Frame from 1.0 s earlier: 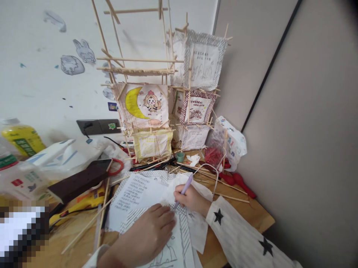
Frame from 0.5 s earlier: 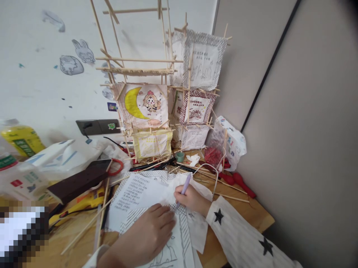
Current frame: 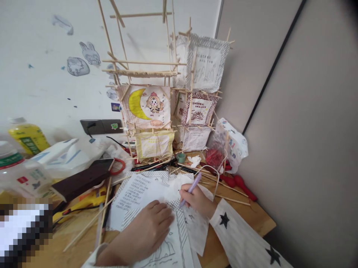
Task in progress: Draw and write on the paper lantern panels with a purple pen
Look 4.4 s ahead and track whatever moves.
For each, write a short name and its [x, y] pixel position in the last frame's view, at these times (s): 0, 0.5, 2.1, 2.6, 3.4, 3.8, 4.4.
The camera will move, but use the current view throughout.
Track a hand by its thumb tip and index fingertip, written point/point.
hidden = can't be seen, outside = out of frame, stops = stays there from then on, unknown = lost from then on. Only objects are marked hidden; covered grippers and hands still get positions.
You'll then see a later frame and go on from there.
purple pen: [192, 188] [190, 190] [202, 180] [208, 178] [205, 176] [201, 183] [195, 202]
paper panel with landscape drawing and hatched border: [166, 246] [166, 246] [168, 210] [174, 199] [187, 208] [182, 213] [189, 219]
left hand: [173, 226]/[175, 228] [169, 226]/[177, 222] [153, 194]/[148, 198] [154, 194]/[157, 194] [161, 214]/[166, 199] [169, 214]/[172, 202] [171, 215]/[172, 211]
right hand: [180, 192]/[182, 201] [178, 198]/[184, 206] [189, 173]/[185, 180] [190, 177]/[189, 172] [193, 186]/[189, 178] [187, 182]/[182, 178] [185, 201]/[181, 199]

